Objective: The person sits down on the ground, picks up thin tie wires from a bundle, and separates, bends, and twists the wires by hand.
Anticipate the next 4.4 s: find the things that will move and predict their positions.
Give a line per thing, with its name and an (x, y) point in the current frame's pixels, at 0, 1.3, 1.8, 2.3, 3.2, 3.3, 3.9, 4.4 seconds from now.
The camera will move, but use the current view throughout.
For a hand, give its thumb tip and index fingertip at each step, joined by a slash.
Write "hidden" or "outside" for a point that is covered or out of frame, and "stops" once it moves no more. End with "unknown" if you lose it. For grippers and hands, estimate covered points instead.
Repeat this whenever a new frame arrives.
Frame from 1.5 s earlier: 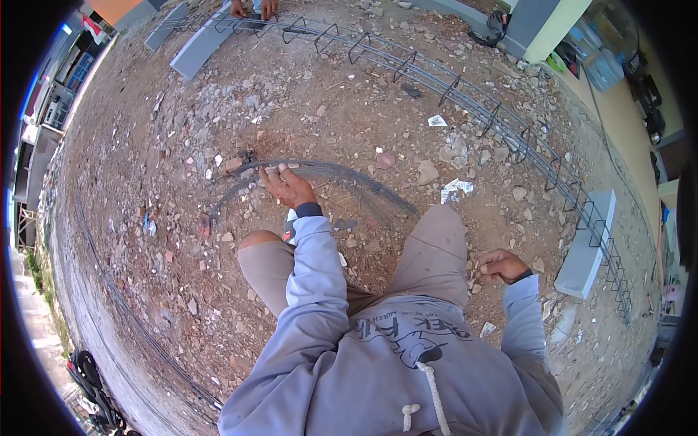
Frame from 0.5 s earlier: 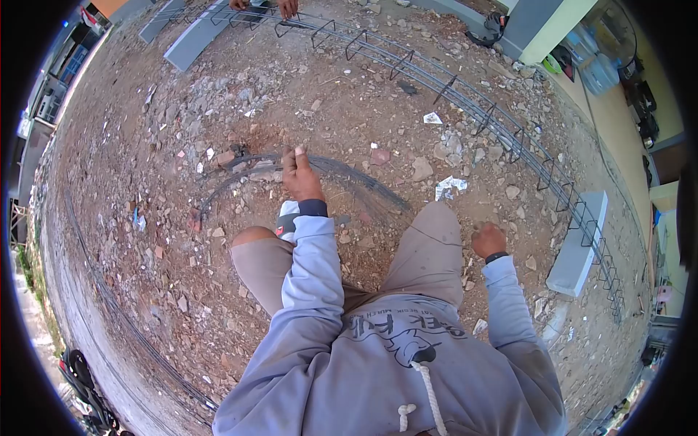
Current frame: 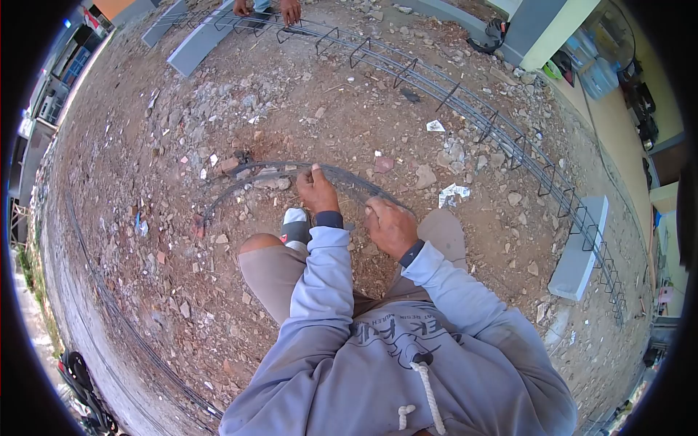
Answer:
small bunch of thin tie wires: (365, 196) (407, 205) (490, 233) (493, 268) (360, 196) stops
left hand: (314, 169)/(314, 172) (303, 162)/(316, 172) (358, 156)/(376, 156) (354, 180)/(364, 185) (302, 230)/(308, 229) (305, 231)/(310, 230) (303, 247)/(307, 249) (301, 270)/(296, 275)
right hand: (370, 211)/(370, 206) (401, 228)/(400, 227) (490, 253)/(489, 252) (537, 298)/(537, 289) (365, 209)/(366, 206) (364, 210)/(366, 206) (365, 207)/(366, 207) (368, 207)/(372, 204)

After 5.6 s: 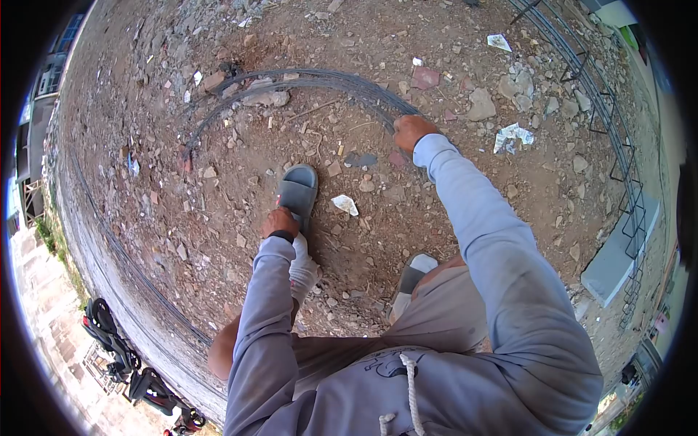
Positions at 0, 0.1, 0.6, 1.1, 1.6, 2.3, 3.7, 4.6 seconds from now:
small bunch of thin tie wires: (388, 120) (387, 121) (388, 119) (388, 120) (384, 121) (386, 127) (390, 160) (388, 125)
left hand: (289, 218)/(283, 215) (288, 217)/(284, 215) (281, 217)/(278, 217) (285, 217)/(277, 218) (297, 226)/(285, 224) (303, 221)/(294, 221) (398, 172)/(395, 171) (370, 119)/(369, 122)
right hand: (403, 135)/(401, 132) (403, 134)/(401, 131) (403, 132)/(400, 128) (402, 132)/(399, 128) (391, 133)/(391, 135) (391, 140)/(390, 144) (395, 155)/(393, 155) (418, 139)/(415, 144)

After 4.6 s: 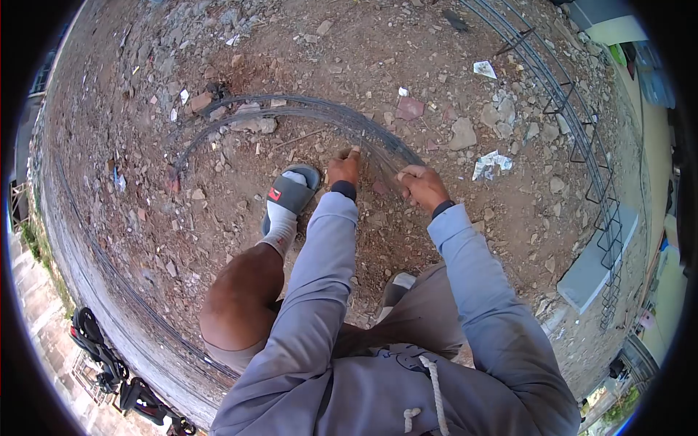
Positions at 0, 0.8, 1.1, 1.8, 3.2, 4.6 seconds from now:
small bunch of thin tie wires: (373, 158) (363, 141) (356, 138) (335, 133) (371, 150) (375, 153)
left hand: (355, 149)/(355, 151) (327, 122)/(326, 125) (309, 125)/(310, 131) (283, 122)/(291, 121) (386, 180)/(387, 165) (371, 176)/(378, 176)
right hand: (402, 176)/(399, 180) (395, 175)/(393, 179) (394, 163)/(393, 164) (370, 167)/(370, 164) (380, 148)/(376, 145) (378, 146)/(376, 144)

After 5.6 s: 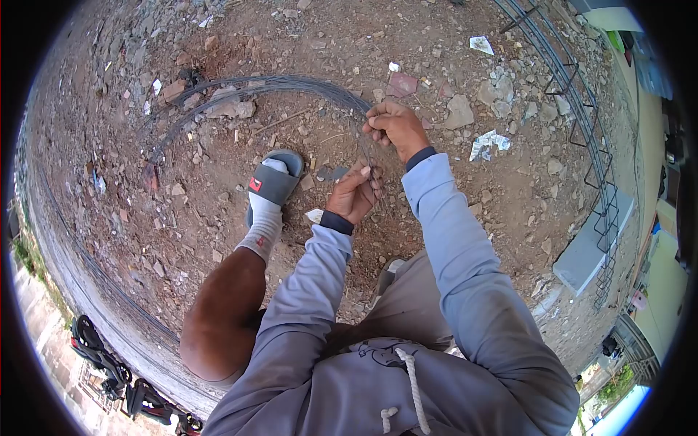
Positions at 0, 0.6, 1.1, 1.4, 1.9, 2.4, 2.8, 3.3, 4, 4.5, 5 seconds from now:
small bunch of thin tie wires: (363, 131) (362, 132) (361, 132) (364, 132) (362, 128) (367, 119) (364, 137) (373, 149) (378, 187) (384, 193) (392, 165)
left hand: (366, 169)/(372, 164) (367, 169)/(376, 167) (363, 170)/(373, 170) (372, 173)/(375, 176) (376, 173)/(367, 175) (381, 214)/(370, 208) (355, 146)/(366, 143) (345, 126)/(358, 124) (344, 147)/(356, 144) (350, 157)/(360, 152) (301, 133)/(307, 122)
right hand: (372, 119)/(369, 117) (368, 125)/(364, 126) (366, 123)/(365, 126) (367, 124)/(367, 128) (366, 124)/(366, 123) (373, 112)/(373, 113) (375, 136)/(369, 142) (394, 178)/(380, 185) (408, 221)/(399, 219) (405, 226)/(399, 226) (478, 236)/(469, 222)

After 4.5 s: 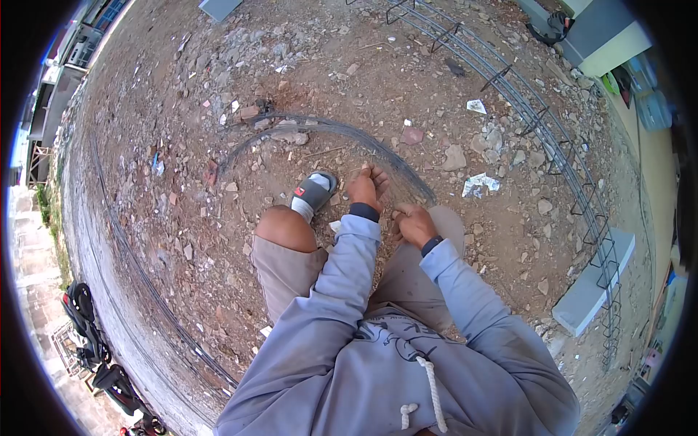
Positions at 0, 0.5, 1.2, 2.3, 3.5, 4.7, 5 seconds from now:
small bunch of thin tie wires: (384, 192) (389, 173) (414, 175) (426, 189) (514, 300) (445, 211) (441, 217)
left hand: (364, 166)/(371, 165) (337, 150)/(342, 147) (287, 126)/(293, 123) (266, 123)/(268, 126) (249, 128)/(253, 128) (450, 184)/(454, 184) (452, 192)/(457, 189)
right hand: (395, 215)/(392, 218) (447, 222)/(441, 212) (508, 244)/(506, 241) (497, 229)/(497, 227) (612, 398)/(612, 398) (430, 211)/(426, 207) (430, 219)/(425, 214)

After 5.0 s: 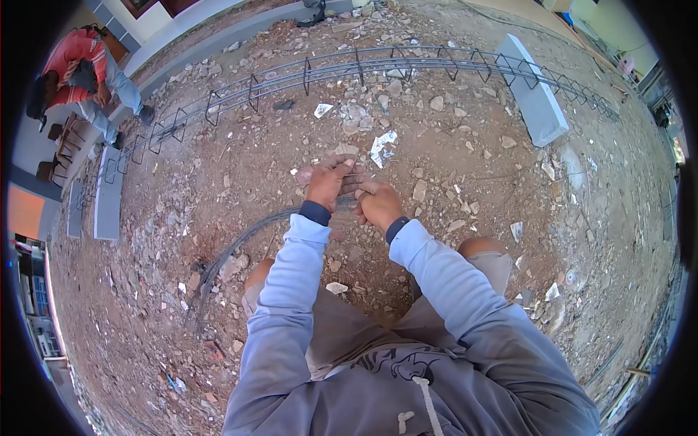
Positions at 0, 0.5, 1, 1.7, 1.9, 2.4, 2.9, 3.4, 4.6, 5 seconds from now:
small bunch of thin tie wires: (365, 185) (369, 191) (369, 189) (352, 176) (346, 178) (348, 180) (347, 179) (343, 174) (348, 182) (338, 202)
left hand: (349, 162)/(353, 158) (350, 169)/(352, 168) (353, 163)/(353, 162) (335, 162)/(330, 158) (328, 159)/(312, 149) (319, 151)/(309, 142) (329, 156)/(320, 154) (316, 151)/(317, 160) (298, 155)/(300, 160) (290, 160)/(291, 159)
right hand: (358, 195)/(353, 198) (363, 199)/(362, 195) (364, 194)/(366, 195) (359, 195)/(355, 184) (356, 192)/(353, 183) (358, 192)/(355, 184) (357, 197)/(353, 186) (349, 185)/(345, 178) (351, 184)/(349, 191) (338, 212)/(342, 220)

